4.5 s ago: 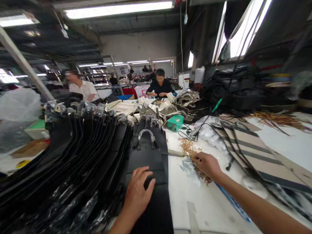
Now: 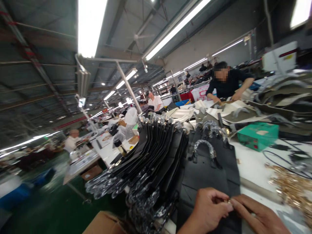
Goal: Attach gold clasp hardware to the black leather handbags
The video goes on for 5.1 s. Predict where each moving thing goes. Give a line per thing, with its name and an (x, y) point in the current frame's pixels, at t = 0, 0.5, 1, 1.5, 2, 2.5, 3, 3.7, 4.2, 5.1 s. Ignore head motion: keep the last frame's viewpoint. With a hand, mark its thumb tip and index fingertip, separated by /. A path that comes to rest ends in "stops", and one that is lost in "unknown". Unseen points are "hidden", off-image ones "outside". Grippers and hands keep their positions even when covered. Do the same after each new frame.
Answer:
black leather handbag panel with wrapped handle: (205, 195) (205, 195) (205, 195) (205, 195) (205, 179) (223, 200) (231, 233) (228, 232) (219, 231) outside
gold turn-lock clasp: (229, 202) (227, 191) (231, 188) (233, 184) (229, 183) (248, 184) (258, 178) (244, 189) (239, 191) (228, 193)
left hand: (231, 208)/(229, 202) (227, 196)/(227, 191) (231, 191)/(232, 187) (207, 159)/(201, 149) (196, 147)/(195, 142) (217, 168)/(217, 156) (219, 192)/(218, 182) (220, 201)/(223, 192) (209, 187)/(212, 185) (210, 189)/(214, 188)

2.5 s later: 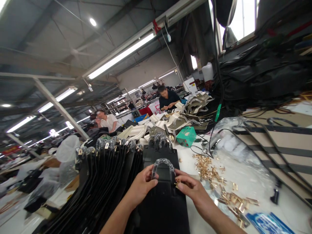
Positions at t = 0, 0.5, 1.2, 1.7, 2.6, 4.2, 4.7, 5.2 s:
black leather handbag panel with wrapped handle: (163, 211) outside outside outside outside outside stops
gold turn-lock clasp: (176, 184) (183, 175) (179, 189) (179, 193) (174, 199) stops
left hand: (158, 181)/(159, 168) (162, 204)/(165, 193) (162, 213)/(167, 201) (160, 203)/(163, 198) (160, 204)/(165, 200) (163, 202)/(166, 202) (163, 203)/(167, 203) (161, 202)/(166, 196)
right hand: (180, 185)/(176, 183) (185, 178)/(182, 172) (178, 193)/(175, 189) (181, 196)/(177, 192) (175, 203)/(172, 198) (175, 201)/(174, 202) (176, 202)/(174, 203) (178, 202)/(176, 202)

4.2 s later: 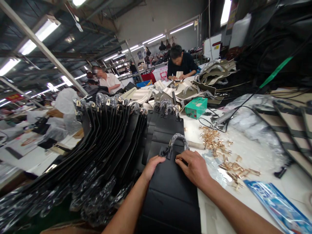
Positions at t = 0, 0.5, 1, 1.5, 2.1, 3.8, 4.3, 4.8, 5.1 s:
black leather handbag panel with wrapped handle: (172, 195) (173, 195) (172, 194) (171, 193) (168, 196) (175, 172) (179, 179) (173, 183) (172, 183)
gold turn-lock clasp: (178, 159) (176, 159) (177, 159) (176, 158) (174, 157) (173, 142) (178, 151) (174, 147) (172, 144)
black strap with gold clasp plate: hidden hidden hidden hidden hidden (147, 147) (155, 152) (148, 151) (145, 151)
left hand: (166, 159)/(168, 159) (166, 160)/(169, 160) (164, 159)/(168, 155) (163, 159)/(167, 155) (158, 158)/(162, 150) (157, 144)/(158, 144) (159, 149)/(160, 152) (158, 146)/(160, 146) (156, 144)/(157, 145)
right hand: (177, 160)/(176, 160) (178, 161)/(176, 161) (179, 161)/(178, 161) (178, 161)/(177, 161) (190, 153)/(183, 149) unknown

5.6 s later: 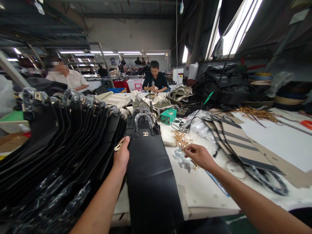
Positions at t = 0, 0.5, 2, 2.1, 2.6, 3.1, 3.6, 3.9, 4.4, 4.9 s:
black leather handbag panel with wrapped handle: (150, 174) (153, 182) (146, 186) (148, 184) (148, 186) (145, 184) (148, 187) (148, 179) stops
gold turn-lock clasp: (145, 134) (144, 143) hidden hidden hidden hidden hidden (143, 144) (142, 142) (141, 142)
black strap with gold clasp plate: (118, 147) (119, 160) (121, 165) (121, 165) (122, 166) (121, 167) (118, 164) (116, 158) (133, 139) (131, 142)
gold strap loop: (184, 150) (153, 152) (133, 150) (133, 149) (131, 150) (132, 150) (131, 147) (131, 147) hidden hidden
gold strap loop: hidden hidden hidden hidden hidden hidden hidden hidden (199, 165) (181, 151)
left hand: (128, 137)/(129, 137) (127, 150)/(131, 150) (128, 153)/(133, 152) (127, 153)/(132, 151) (128, 155)/(131, 150) (127, 155)/(130, 148) (127, 152)/(130, 150) (128, 149)/(131, 147) (135, 152)/(135, 147) (135, 152)/(135, 144)
right hand: (186, 151)/(185, 154) (154, 155)/(153, 149) (135, 151)/(135, 151) (134, 152)/(135, 148) (133, 152)/(131, 151) (133, 152)/(133, 153) (134, 158)/(132, 148) (187, 165)/(185, 164) (199, 170)/(198, 166) (184, 152)/(183, 152)

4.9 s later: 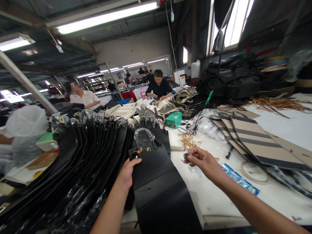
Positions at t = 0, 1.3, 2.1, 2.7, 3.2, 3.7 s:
black leather handbag panel with wrapped handle: (158, 185) (164, 188) (167, 190) (166, 190) (165, 183) (165, 184)
gold turn-lock clasp: (148, 150) (157, 157) (157, 157) (157, 157) (160, 152) (158, 153)
black strap with gold clasp plate: (139, 151) (153, 158) (154, 157) (155, 157) (158, 152) (155, 153)
gold strap loop: (187, 156) (169, 159) (168, 155) (167, 157) (168, 156) (168, 154)
left hand: (142, 160)/(143, 152) (151, 166)/(149, 160) (152, 165)/(150, 161) (151, 164)/(150, 159) (150, 156)/(154, 157) (147, 157)/(153, 156)
right hand: (189, 157)/(189, 157) (170, 159)/(171, 161) (169, 157)/(168, 156) (168, 158)/(168, 157) (169, 156)/(169, 156) (168, 155)/(168, 154)

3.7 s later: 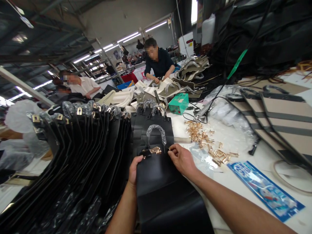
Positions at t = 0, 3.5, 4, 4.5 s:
beige bag panel with dark stripes: (285, 129) outside (303, 117) (305, 127)

